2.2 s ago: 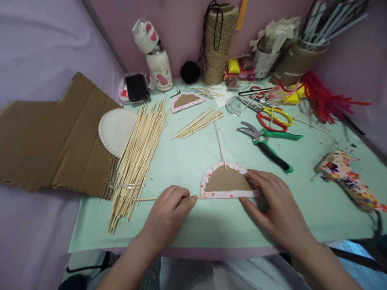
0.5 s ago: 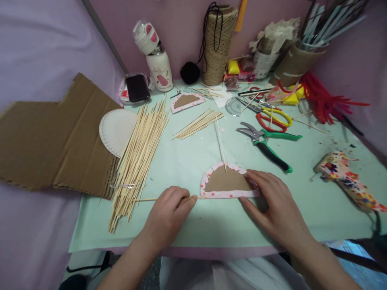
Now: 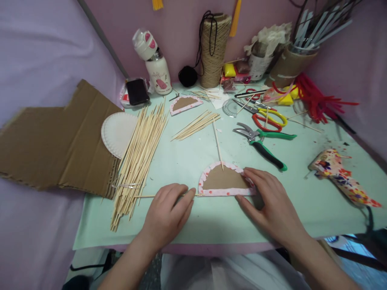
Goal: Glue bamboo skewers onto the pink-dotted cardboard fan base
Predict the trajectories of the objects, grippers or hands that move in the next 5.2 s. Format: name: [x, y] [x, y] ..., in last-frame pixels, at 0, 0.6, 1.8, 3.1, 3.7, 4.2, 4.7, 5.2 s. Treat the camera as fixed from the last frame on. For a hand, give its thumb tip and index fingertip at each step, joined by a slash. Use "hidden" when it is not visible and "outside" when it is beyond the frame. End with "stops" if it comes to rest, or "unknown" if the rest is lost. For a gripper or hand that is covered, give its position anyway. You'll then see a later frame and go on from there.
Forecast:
floral hot glue gun: [339, 173] [339, 173] [339, 173] hidden [303, 217] [291, 211] [290, 211] hidden
bamboo skewer: hidden hidden [201, 101] [212, 235] [226, 207] [223, 204] stops
left hand: [187, 200]/[195, 191] [177, 126]/[179, 127] [198, 115]/[198, 116] [239, 229]/[244, 237] [237, 225]/[242, 226] [234, 224]/[239, 224] stops
right hand: [238, 195]/[241, 172] [244, 198]/[249, 176] [263, 202]/[265, 187] unknown

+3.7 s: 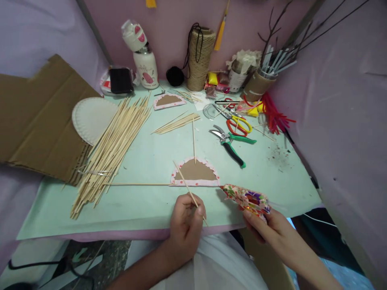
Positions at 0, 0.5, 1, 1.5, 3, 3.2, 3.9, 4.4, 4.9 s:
floral hot glue gun: [248, 201] [241, 197] [241, 198] hidden [248, 197] [268, 195] [286, 167] stops
bamboo skewer: [190, 193] [189, 191] [191, 191] [190, 190] [188, 190] [189, 190] [247, 207] [242, 189] [246, 186]
left hand: [198, 207]/[201, 208] [195, 206]/[199, 205] [196, 207]/[199, 205] [196, 206]/[199, 206] [197, 204]/[199, 204] [197, 203]/[198, 204] [223, 210]/[232, 211] [210, 193]/[215, 187] [202, 191]/[211, 183]
right hand: [242, 209]/[255, 232] [234, 203]/[250, 228] [234, 204]/[249, 233] unknown

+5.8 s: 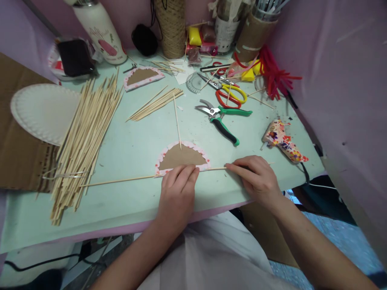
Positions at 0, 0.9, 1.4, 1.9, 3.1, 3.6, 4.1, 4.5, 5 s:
right hand: [242, 169]/[226, 167] [239, 168]/[223, 165] [237, 169]/[222, 165] [236, 169]/[221, 164] [237, 169]/[224, 165] [232, 171]/[222, 165] [229, 171]/[215, 169] stops

